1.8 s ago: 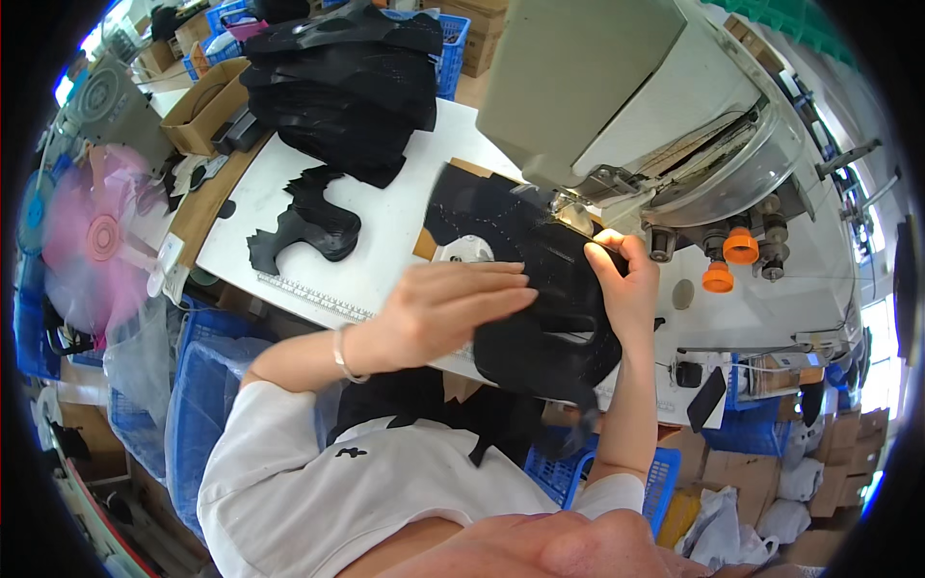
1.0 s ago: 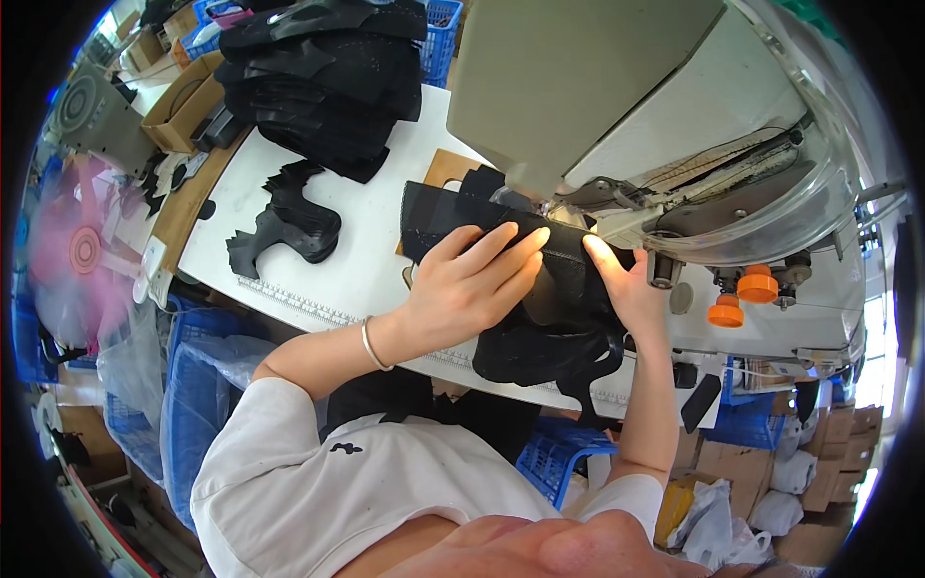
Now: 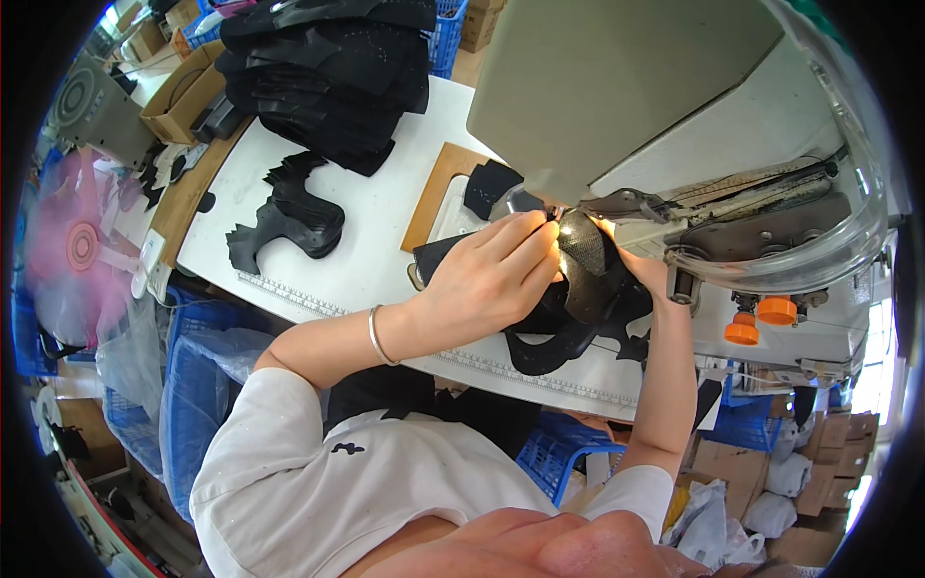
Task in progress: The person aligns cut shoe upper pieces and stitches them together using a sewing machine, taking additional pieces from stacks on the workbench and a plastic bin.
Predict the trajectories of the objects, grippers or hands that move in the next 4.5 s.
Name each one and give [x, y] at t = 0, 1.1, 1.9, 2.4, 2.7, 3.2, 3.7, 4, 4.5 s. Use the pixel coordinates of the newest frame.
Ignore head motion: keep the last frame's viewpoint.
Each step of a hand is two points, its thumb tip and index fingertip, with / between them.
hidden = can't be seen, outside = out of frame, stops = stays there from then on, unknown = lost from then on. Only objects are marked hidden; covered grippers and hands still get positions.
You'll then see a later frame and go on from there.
black mesh shoe upper with overlay: [571, 283] [560, 273] [555, 271] [566, 271] [577, 249] [547, 253] [573, 265] [545, 277] [567, 299]
left hand: [546, 279]/[549, 249] [531, 253]/[524, 217] [529, 244]/[522, 219] [528, 245]/[523, 218] [551, 306]/[576, 276] [569, 296]/[577, 262] [526, 273]/[549, 248] [509, 246]/[532, 241] [536, 294]/[552, 287]
right hand: [606, 231]/[609, 214] [603, 326]/[593, 303] [572, 306]/[587, 305] [577, 300]/[601, 284] [592, 294]/[611, 274] [606, 290]/[625, 265] [626, 237]/[629, 225] [600, 270]/[605, 256] [588, 337]/[576, 328]

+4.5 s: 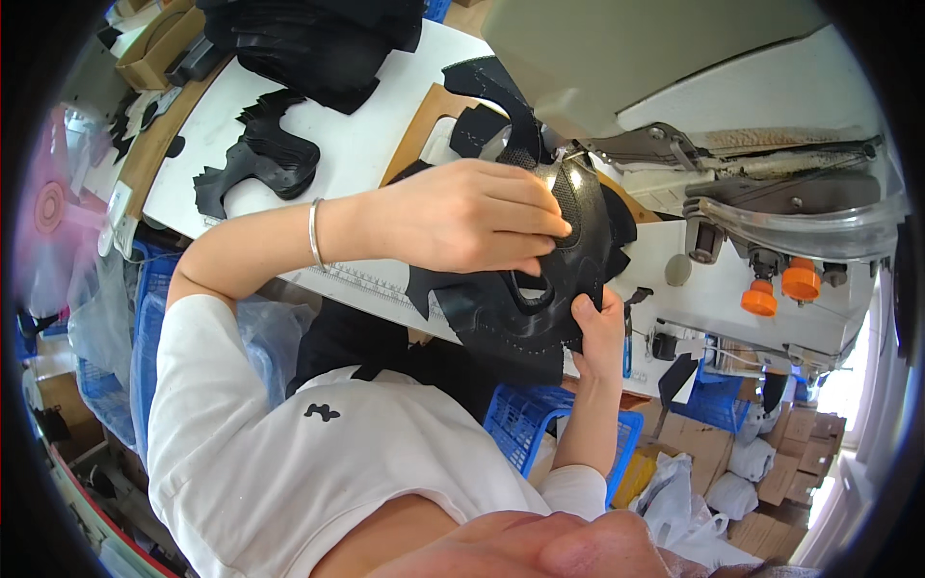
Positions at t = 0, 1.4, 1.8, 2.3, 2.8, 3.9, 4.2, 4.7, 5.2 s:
black mesh shoe upper with overlay: [556, 253] [552, 245] [554, 242] [557, 241] [559, 236] [552, 214] [548, 210] [546, 200] [543, 192]
left hand: [525, 244]/[544, 237] [507, 236]/[537, 240] [505, 235]/[535, 228] [519, 212]/[541, 210] [522, 206]/[551, 208] [480, 256]/[507, 218] [469, 235]/[496, 211] [468, 216]/[500, 192] [482, 194]/[510, 174]
right hand: [576, 295]/[561, 285] [568, 288]/[566, 280] [562, 285]/[565, 278] [567, 275]/[569, 267] [572, 265]/[573, 252] [529, 241]/[529, 232] [524, 222]/[518, 220] [523, 208]/[521, 202] [530, 205]/[518, 209]

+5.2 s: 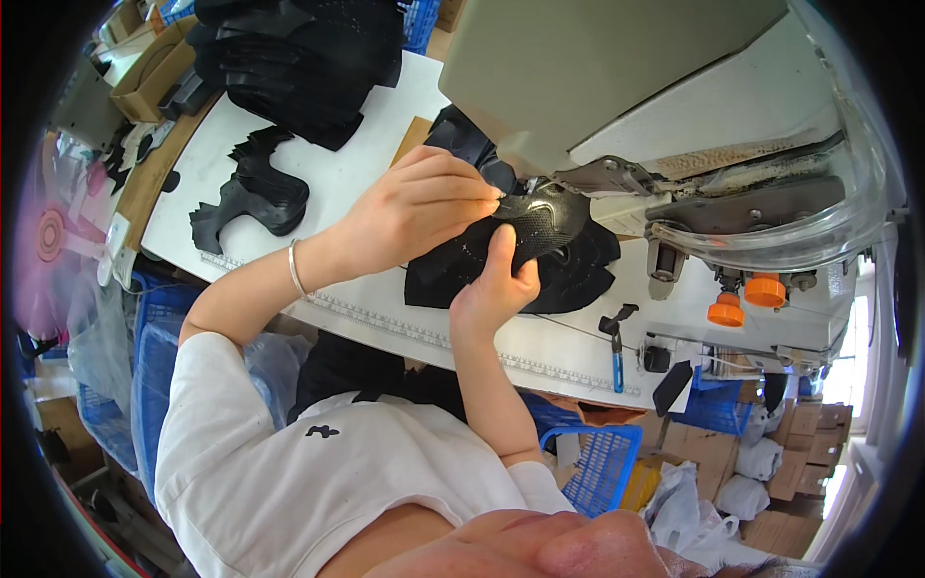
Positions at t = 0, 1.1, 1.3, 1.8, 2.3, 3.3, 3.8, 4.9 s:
black mesh shoe upper with overlay: [520, 220] [503, 231] [504, 235] [512, 238] [517, 225] [523, 219] [501, 227] [505, 219]
left hand: [463, 225]/[487, 205] [485, 216]/[502, 197] [487, 222]/[504, 201] [500, 229]/[512, 204] [477, 239]/[503, 210] [490, 244]/[510, 221] [461, 215]/[493, 196] [468, 218]/[490, 200]
right hand: [509, 232]/[499, 237] [540, 216]/[533, 217] [549, 213]/[541, 215] [604, 226]/[579, 220] [495, 246]/[492, 224] [520, 246]/[524, 228] [470, 242]/[487, 217] [463, 227]/[460, 218]

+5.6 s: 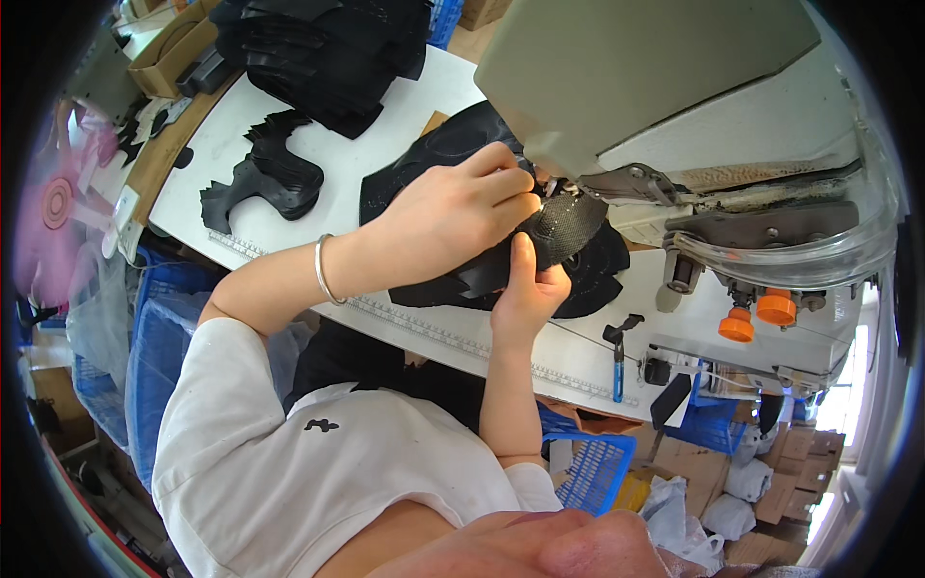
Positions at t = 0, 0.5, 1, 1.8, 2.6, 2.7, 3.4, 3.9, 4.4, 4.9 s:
black mesh shoe upper with overlay: [528, 220] [515, 231] [515, 241] [529, 245] [531, 226] [533, 224] [541, 246] [533, 250] [532, 241] [529, 209]
left hand: [502, 221]/[521, 204] [474, 216]/[511, 204] [487, 217]/[526, 212] [492, 265]/[513, 263] [493, 266]/[512, 267] [495, 266]/[510, 268] [513, 239]/[521, 238] [493, 211]/[515, 208] [486, 220]/[512, 199] [502, 273]/[518, 254]
right hand: [518, 236]/[502, 247] [555, 230]/[546, 243] [570, 222]/[560, 227] [583, 286]/[592, 301] [572, 272]/[560, 263] [576, 275]/[566, 281] [597, 256]/[594, 289] [580, 257]/[585, 298] [550, 250]/[545, 290] [557, 227]/[547, 262]

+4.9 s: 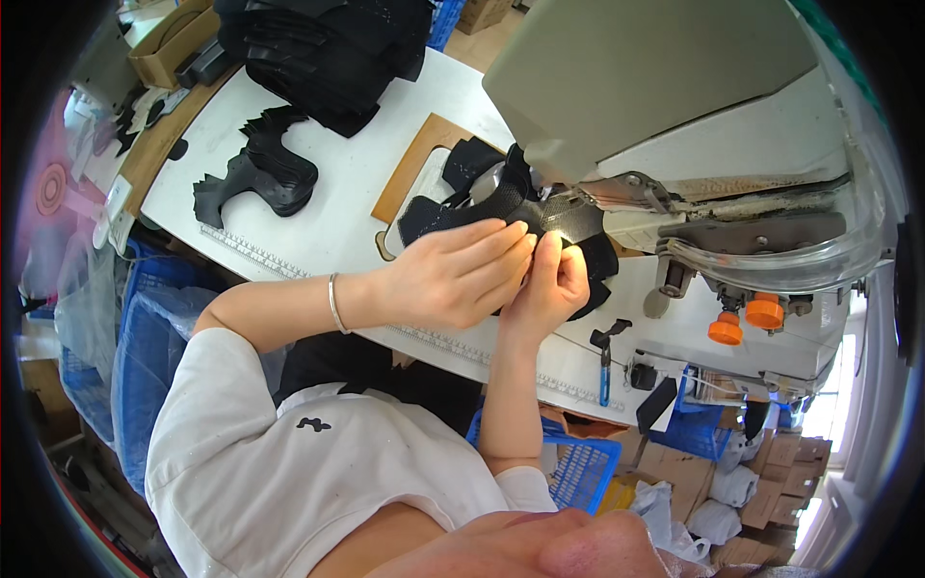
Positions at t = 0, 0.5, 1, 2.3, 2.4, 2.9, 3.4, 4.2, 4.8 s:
black mesh shoe upper with overlay: [523, 214] [536, 215] [500, 179] [524, 175] [459, 176] [449, 228] [390, 227] hidden hidden
black mesh shoe upper piece: hidden hidden hidden [523, 283] [523, 283] [523, 283] [523, 283] [537, 278] [544, 277]
black curved overlay piece: [266, 169] [266, 169] [266, 169] [266, 169] [266, 169] [266, 169] [266, 169] [270, 162] [347, 270]
left hand: [495, 276]/[511, 258] [513, 251]/[531, 234] [524, 251]/[528, 228] [507, 146]/[524, 137] [524, 136]/[539, 129] [380, 376]/[427, 331] [349, 174]/[324, 202] [270, 122]/[292, 114] [326, 213]/[356, 193]
right hand: [549, 232]/[539, 266] [593, 232]/[612, 208] [586, 250]/[581, 215] [574, 238]/[572, 205] [573, 238]/[574, 204] [462, 258]/[458, 240] [456, 261]/[453, 243] [578, 238]/[596, 210] [595, 266]/[610, 257]

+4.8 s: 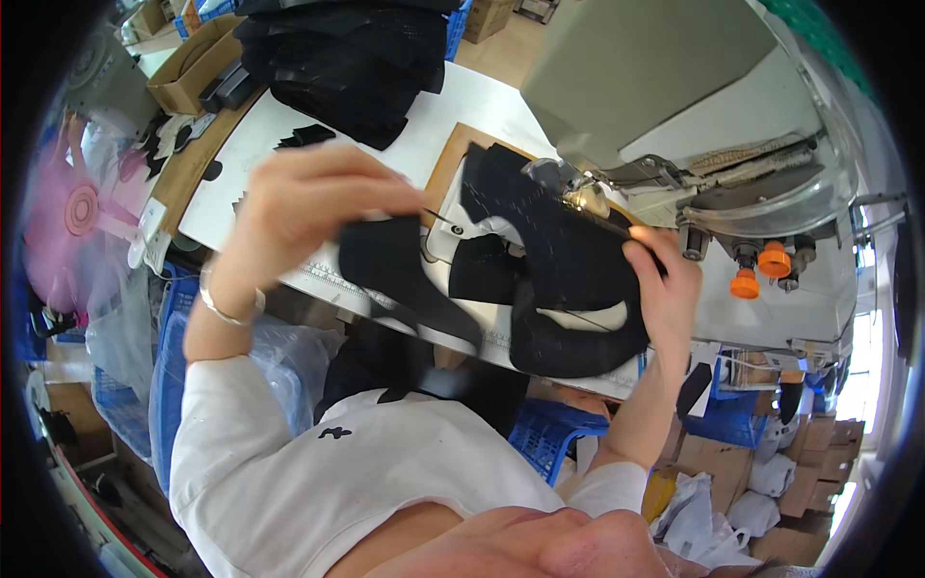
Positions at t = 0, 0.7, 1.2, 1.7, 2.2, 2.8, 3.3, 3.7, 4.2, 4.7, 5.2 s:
black mesh shoe upper piece: [575, 263] [572, 260] [583, 267] [580, 262] [573, 259] [563, 251] [562, 246] [580, 238] [537, 225] [544, 254] [576, 271]
black curved overlay piece: [397, 267] [562, 258] [581, 261] [582, 258] [594, 258] [580, 251] [577, 243] [590, 238] [594, 233] [558, 261] [583, 266]
left hand: [373, 217]/[400, 196] [512, 250]/[545, 232] [549, 251]/[567, 215] [557, 251]/[566, 221] [542, 225]/[549, 203] [538, 221]/[531, 191] [541, 220]/[531, 195] [545, 250]/[564, 224] [560, 265]/[575, 237] [522, 222]/[540, 212] [542, 276]/[557, 265]
right hand: [622, 249]/[635, 240] [599, 233]/[615, 227] [608, 211]/[603, 195] [621, 216]/[624, 198] [667, 280]/[664, 268] [592, 267]/[590, 273] [595, 268]/[626, 262] [603, 258]/[628, 248] [626, 243]/[630, 242] [601, 251]/[603, 242] [588, 308]/[576, 299]

